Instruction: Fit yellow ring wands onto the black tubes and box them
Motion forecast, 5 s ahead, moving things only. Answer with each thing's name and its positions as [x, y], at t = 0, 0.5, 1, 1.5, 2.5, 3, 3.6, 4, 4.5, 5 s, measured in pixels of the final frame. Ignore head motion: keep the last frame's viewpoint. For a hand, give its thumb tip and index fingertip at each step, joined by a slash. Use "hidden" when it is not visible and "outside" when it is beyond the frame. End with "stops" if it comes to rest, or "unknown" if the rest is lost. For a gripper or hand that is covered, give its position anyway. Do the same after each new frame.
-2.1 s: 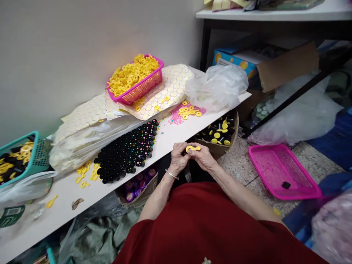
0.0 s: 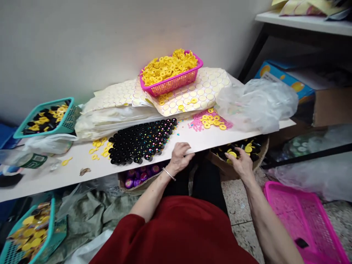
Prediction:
yellow ring wand: hidden [222, 127] [220, 129] [212, 137] [192, 139] [193, 139] [192, 141] [193, 140] [192, 141] [194, 138]
black tube: hidden hidden hidden [182, 121] [188, 140] [191, 142] [192, 144] [192, 143] [191, 144] [191, 141]
left hand: [194, 154]/[193, 148] [177, 123]/[174, 122] [175, 121]/[174, 120] [184, 124]/[182, 122] [188, 134]/[189, 138] [190, 136]/[192, 140] [191, 135]/[193, 139] [192, 135]/[192, 140] [192, 135]/[191, 141] [193, 135]/[193, 138]

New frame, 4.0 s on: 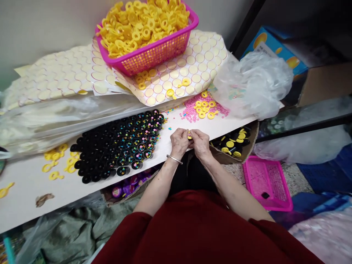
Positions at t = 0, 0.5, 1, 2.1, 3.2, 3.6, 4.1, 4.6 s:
yellow ring wand: [190, 137] [188, 138] [190, 133] [213, 176] [207, 179] [208, 188] stops
black tube: [189, 141] [187, 142] [187, 137] [207, 179] [202, 181] [202, 187] [203, 190] [203, 192]
left hand: [187, 130]/[188, 136] [187, 130]/[187, 137] [188, 129]/[187, 133] [221, 185]/[218, 174] [217, 193]/[216, 176] [214, 204]/[217, 190] [215, 205]/[219, 188] [216, 204]/[215, 188]
right hand: [189, 131]/[188, 133] [187, 132]/[186, 135] [183, 136]/[187, 134] [211, 181]/[213, 171] [212, 176]/[205, 174] [212, 179]/[206, 178] [217, 183]/[207, 180] [207, 191]/[204, 185]

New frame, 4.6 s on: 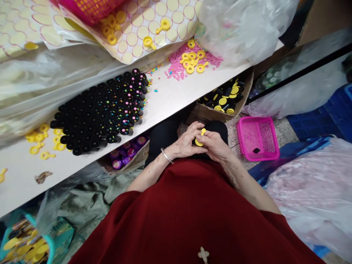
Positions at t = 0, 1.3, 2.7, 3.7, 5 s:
yellow ring wand: [200, 140] [206, 144] [220, 101] hidden hidden
black tube: [195, 142] [200, 143] [223, 97] hidden hidden
black tube: hidden hidden hidden [145, 120] [169, 104]
left hand: [207, 151]/[207, 138] [209, 151]/[211, 145] [170, 122]/[166, 118] [154, 124]/[143, 119] [175, 106]/[170, 105]
right hand: [197, 138]/[195, 136] [212, 139]/[203, 138] [209, 101]/[216, 94] [152, 122]/[144, 120] [188, 85]/[187, 89]

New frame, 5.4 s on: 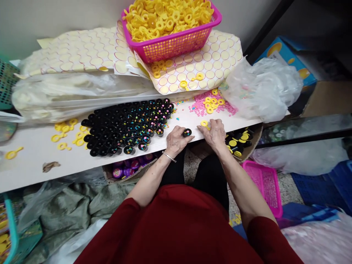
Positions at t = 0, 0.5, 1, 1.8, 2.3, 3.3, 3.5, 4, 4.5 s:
black tube: [187, 133] [186, 133] [184, 134] [187, 137] [187, 138] [185, 136] [185, 135] [193, 142] hidden
yellow ring wand: [205, 124] [192, 129] [187, 131] [188, 133] [188, 135] [188, 133] [188, 131] [196, 140] [209, 165]
left hand: [193, 136]/[188, 133] [190, 136]/[188, 134] [185, 135]/[187, 132] [188, 127]/[190, 132] [187, 126]/[188, 130] [189, 127]/[187, 128] [195, 138]/[188, 128] [201, 143]/[198, 140] [209, 167]/[206, 164]
right hand: [200, 125]/[206, 123] [191, 132]/[189, 126] [186, 134]/[185, 132] [190, 128]/[186, 128] [188, 128]/[187, 129] [198, 131]/[196, 134] [197, 132]/[195, 132] [195, 141]/[199, 137] [201, 171]/[199, 152]

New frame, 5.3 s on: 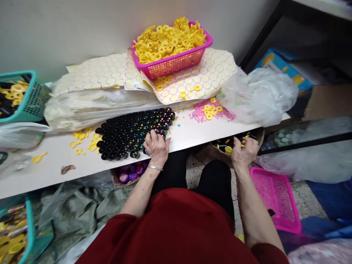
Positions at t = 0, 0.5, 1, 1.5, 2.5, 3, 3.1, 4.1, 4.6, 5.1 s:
black tube: hidden [174, 140] [184, 139] [184, 139] [188, 142] [192, 153] [195, 158] [202, 177] [198, 169] hidden
yellow ring wand: hidden [210, 112] [189, 137] [188, 137] [189, 139] [194, 151] [198, 156] [206, 177] [202, 168] [221, 148]
left hand: [170, 138]/[163, 136] [177, 141]/[173, 140] [188, 141]/[187, 137] [188, 142]/[185, 132] [189, 133]/[188, 138] [200, 157]/[196, 148] [202, 163]/[200, 152] [209, 184]/[212, 180] [205, 176]/[207, 173] [197, 162]/[196, 151]
right hand: [233, 137]/[236, 136] [206, 112]/[211, 114] [190, 140]/[188, 136] [188, 139]/[185, 139] [188, 132]/[188, 135] [201, 143]/[197, 147] [205, 146]/[201, 152] [206, 184]/[198, 171] [199, 171]/[194, 160] [214, 147]/[218, 142]

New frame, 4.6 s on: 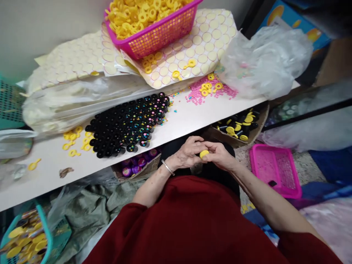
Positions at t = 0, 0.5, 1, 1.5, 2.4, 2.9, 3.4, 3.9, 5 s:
yellow ring wand: [204, 154] [222, 130] hidden hidden hidden hidden hidden hidden hidden
black tube: hidden hidden hidden [171, 118] [187, 119] [186, 119] [186, 119] [187, 120] [186, 122]
left hand: [207, 161]/[209, 158] [198, 148]/[195, 136] [163, 118]/[158, 116] [174, 120]/[171, 117] [192, 122]/[187, 116] [192, 121]/[187, 117] [192, 123]/[187, 117] [191, 125]/[189, 117] [190, 123]/[190, 120]
right hand: [201, 157]/[194, 146] [214, 130]/[219, 125] [212, 111]/[212, 108] [206, 95]/[204, 92] [202, 108]/[201, 108] [208, 107]/[205, 109] [208, 108]/[206, 110] [205, 108]/[204, 108] [188, 118]/[187, 122]

